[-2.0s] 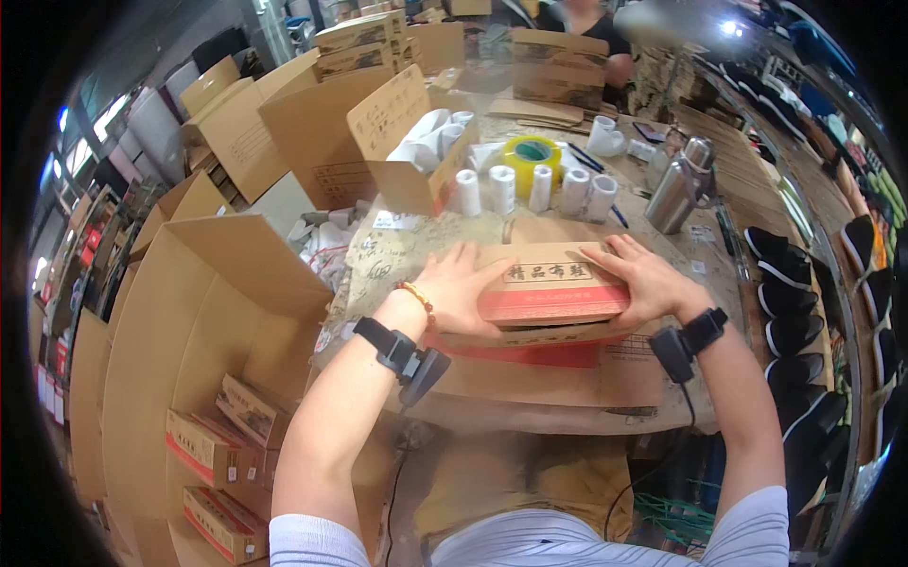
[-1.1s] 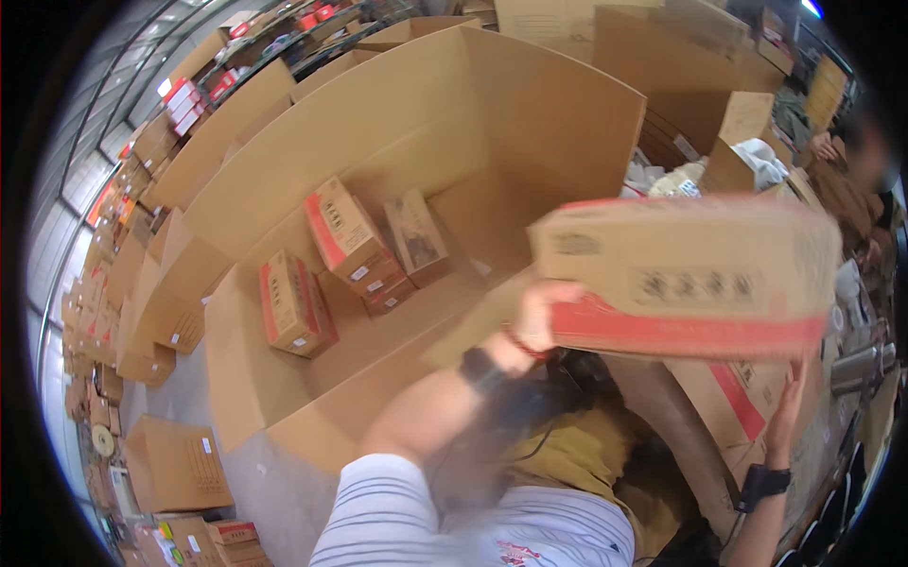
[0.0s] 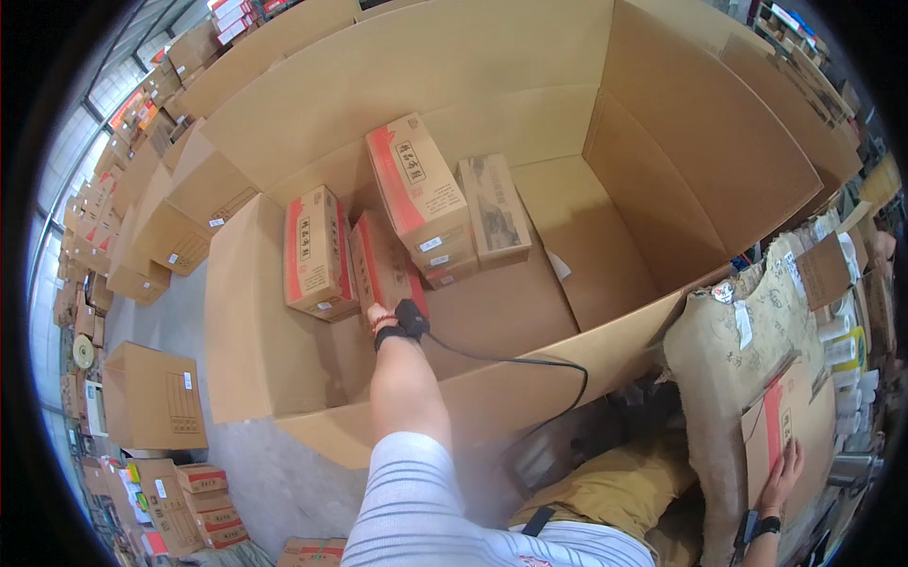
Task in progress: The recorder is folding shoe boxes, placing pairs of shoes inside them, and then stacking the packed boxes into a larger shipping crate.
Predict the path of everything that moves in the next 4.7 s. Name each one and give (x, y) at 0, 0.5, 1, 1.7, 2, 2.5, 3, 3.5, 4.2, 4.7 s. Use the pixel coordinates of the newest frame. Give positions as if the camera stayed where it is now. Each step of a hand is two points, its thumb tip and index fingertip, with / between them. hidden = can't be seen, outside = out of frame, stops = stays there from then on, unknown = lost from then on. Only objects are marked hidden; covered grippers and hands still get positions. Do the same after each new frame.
brown shoe box with red stripe: (386, 266) (391, 264) (393, 266) (564, 323) stops
brown shoe box with red stripe: (785, 432) (785, 432) (785, 432) (785, 432) (785, 432) (797, 467) (807, 446) (812, 469) (809, 476) (797, 485)
left hand: (382, 293)/(390, 289) (384, 292)/(406, 296) (397, 293)/(415, 299) (376, 197)/(355, 189) (727, 396)/(753, 359) (789, 409)/(808, 368) (851, 377)/(848, 371) (820, 436)/(850, 384) (836, 440)/(850, 418) (806, 462)/(829, 443)
right hand: (784, 458)/(795, 440) (786, 462)/(796, 446) (792, 461)/(802, 446) (781, 464)/(792, 453) (775, 467)/(790, 458) (761, 540)/(783, 529) unknown

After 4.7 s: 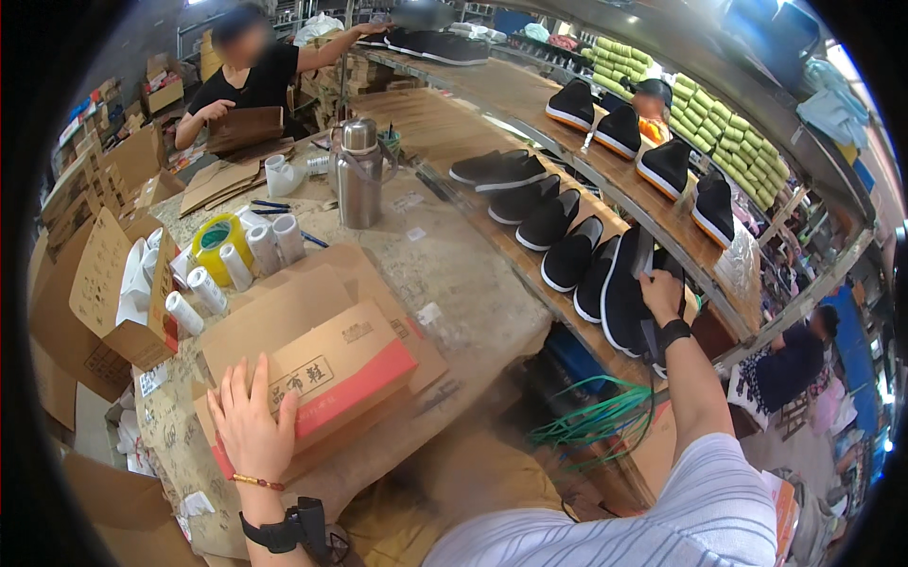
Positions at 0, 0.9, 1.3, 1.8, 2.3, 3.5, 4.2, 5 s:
brown shoe box with red stripe: (324, 380) (252, 361) (252, 361) (265, 345) (276, 400) hidden hidden hidden
pair of black slip-on shoes: (638, 291) (414, 310) (278, 369) (305, 372) hidden hidden hidden hidden
left hand: (284, 399)/(257, 358) (277, 386)/(267, 342) (318, 427)/(332, 423) (241, 397)/(169, 359) (299, 430)/(266, 354) unknown
right hand: (636, 270)/(648, 275) (460, 309)/(434, 293) (321, 365)/(317, 355) (368, 332)/(374, 302) (385, 368)/(320, 324) (275, 398)/(255, 361) (291, 428)/(266, 416) (287, 416)/(260, 402)

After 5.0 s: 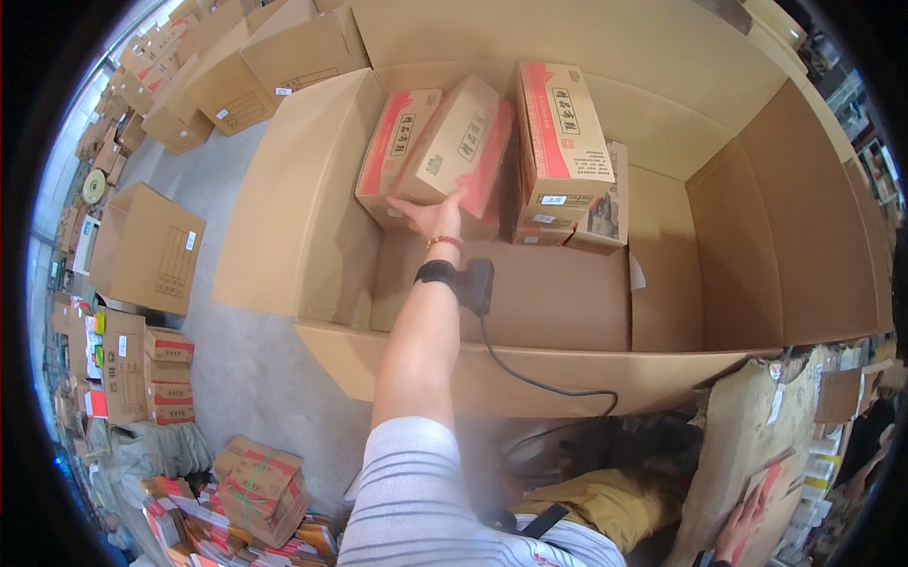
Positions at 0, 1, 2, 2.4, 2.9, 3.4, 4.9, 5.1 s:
brown shoe box with red stripe: (759, 510) (759, 510) (762, 540) (749, 524) (753, 566) (755, 524) (776, 465) (776, 465)
left hand: (458, 189)/(384, 201) (420, 144)/(414, 127) (765, 537)/(797, 482) (740, 486)/(747, 442) outside/(826, 523) (791, 521)/(817, 490) (784, 449)/(794, 430) (773, 506)/(792, 499)
right hand: (743, 504)/(761, 488) (721, 496)/(742, 479) outside outside outside (771, 566)/(771, 564) outside outside

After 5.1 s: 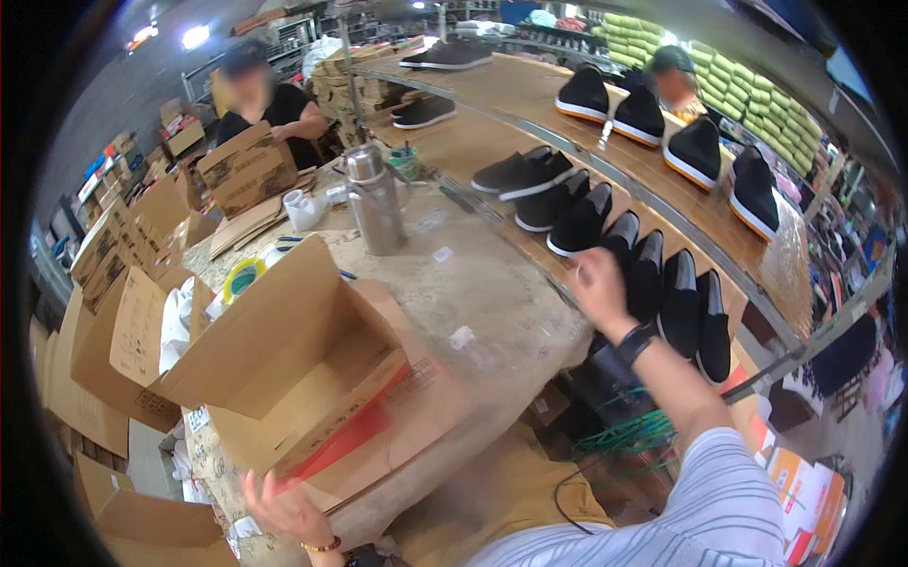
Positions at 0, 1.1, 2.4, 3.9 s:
brown shoe box with red stripe: (291, 369) (291, 369) (362, 389) (189, 548)
pair of black slip-on shoes: (631, 266) (418, 340) hidden hidden
left hand: (288, 482)/(262, 473) (316, 423)/(275, 390) (269, 453)/(246, 427) outside
right hand: (571, 281)/(576, 264) (455, 361)/(436, 357) (406, 298)/(411, 281) (361, 409)/(340, 385)

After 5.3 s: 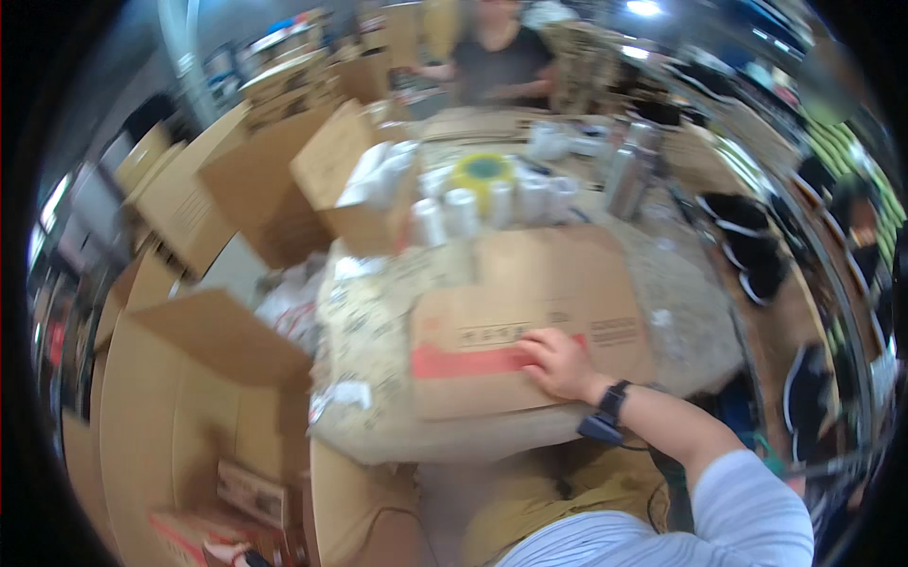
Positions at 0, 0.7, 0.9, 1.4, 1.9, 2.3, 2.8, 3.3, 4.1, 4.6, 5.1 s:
brown shoe box with red stripe: (528, 323) (528, 323) (528, 323) (528, 323) (528, 323) (528, 323) (528, 323) (528, 323) (528, 323) (521, 330) (585, 337)
left hand: (237, 484)/(236, 475) (402, 383)/(392, 368) (409, 383)/(402, 370) (409, 386)/(397, 372) (414, 388)/(402, 373) (413, 392)/(402, 377) (423, 396)/(406, 371) (430, 399)/(409, 375) (436, 402)/(414, 377) (447, 397)/(412, 369) (548, 441)/(493, 335)
right hand: (532, 366)/(526, 343) (870, 421)/(844, 467) (887, 382)/(877, 423) unknown

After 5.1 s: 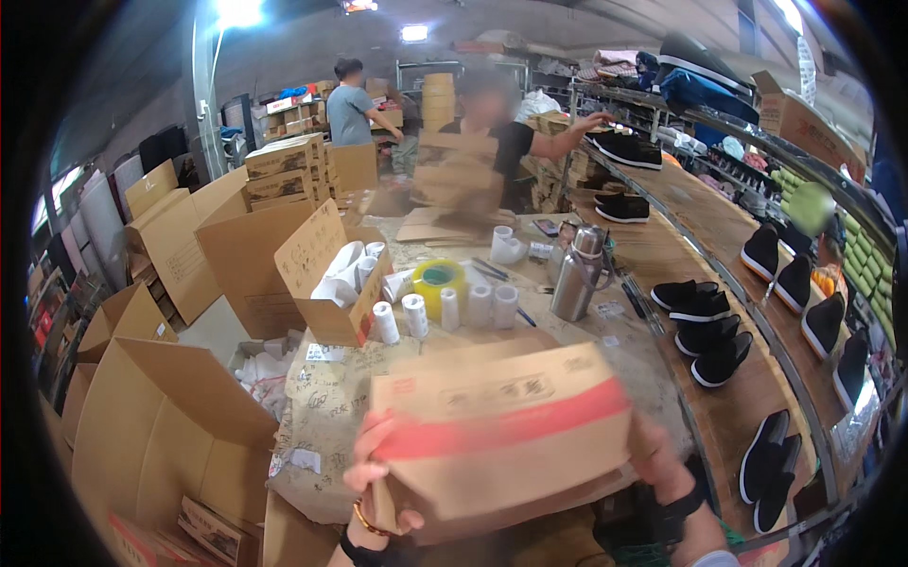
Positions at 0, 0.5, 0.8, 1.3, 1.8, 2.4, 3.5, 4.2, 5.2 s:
brown shoe box with red stripe: (499, 432) (488, 392) (494, 393) (502, 417) (500, 414) (495, 392) (479, 384) (473, 383) (484, 411)
pair of black slip-on shoes: (769, 468) (769, 468) (769, 468) (769, 468) (769, 458) (699, 408) (487, 411) (475, 411) hidden
left hand: (429, 512)/(387, 426) (428, 383)/(409, 358) (442, 402)/(415, 348) (452, 410)/(436, 360) (464, 409)/(455, 376) (458, 411)/(464, 388) (426, 428)/(428, 418) (411, 401)/(367, 362) (392, 415)/(407, 403)
right hand: (624, 434)/(610, 398) (513, 400)/(507, 386) (604, 334)/(606, 323) (572, 390)/(588, 352) (750, 423)/(766, 418) (715, 401)/(705, 397) (550, 378)/(553, 370) (485, 441)/(477, 420) (585, 361)/(587, 340)

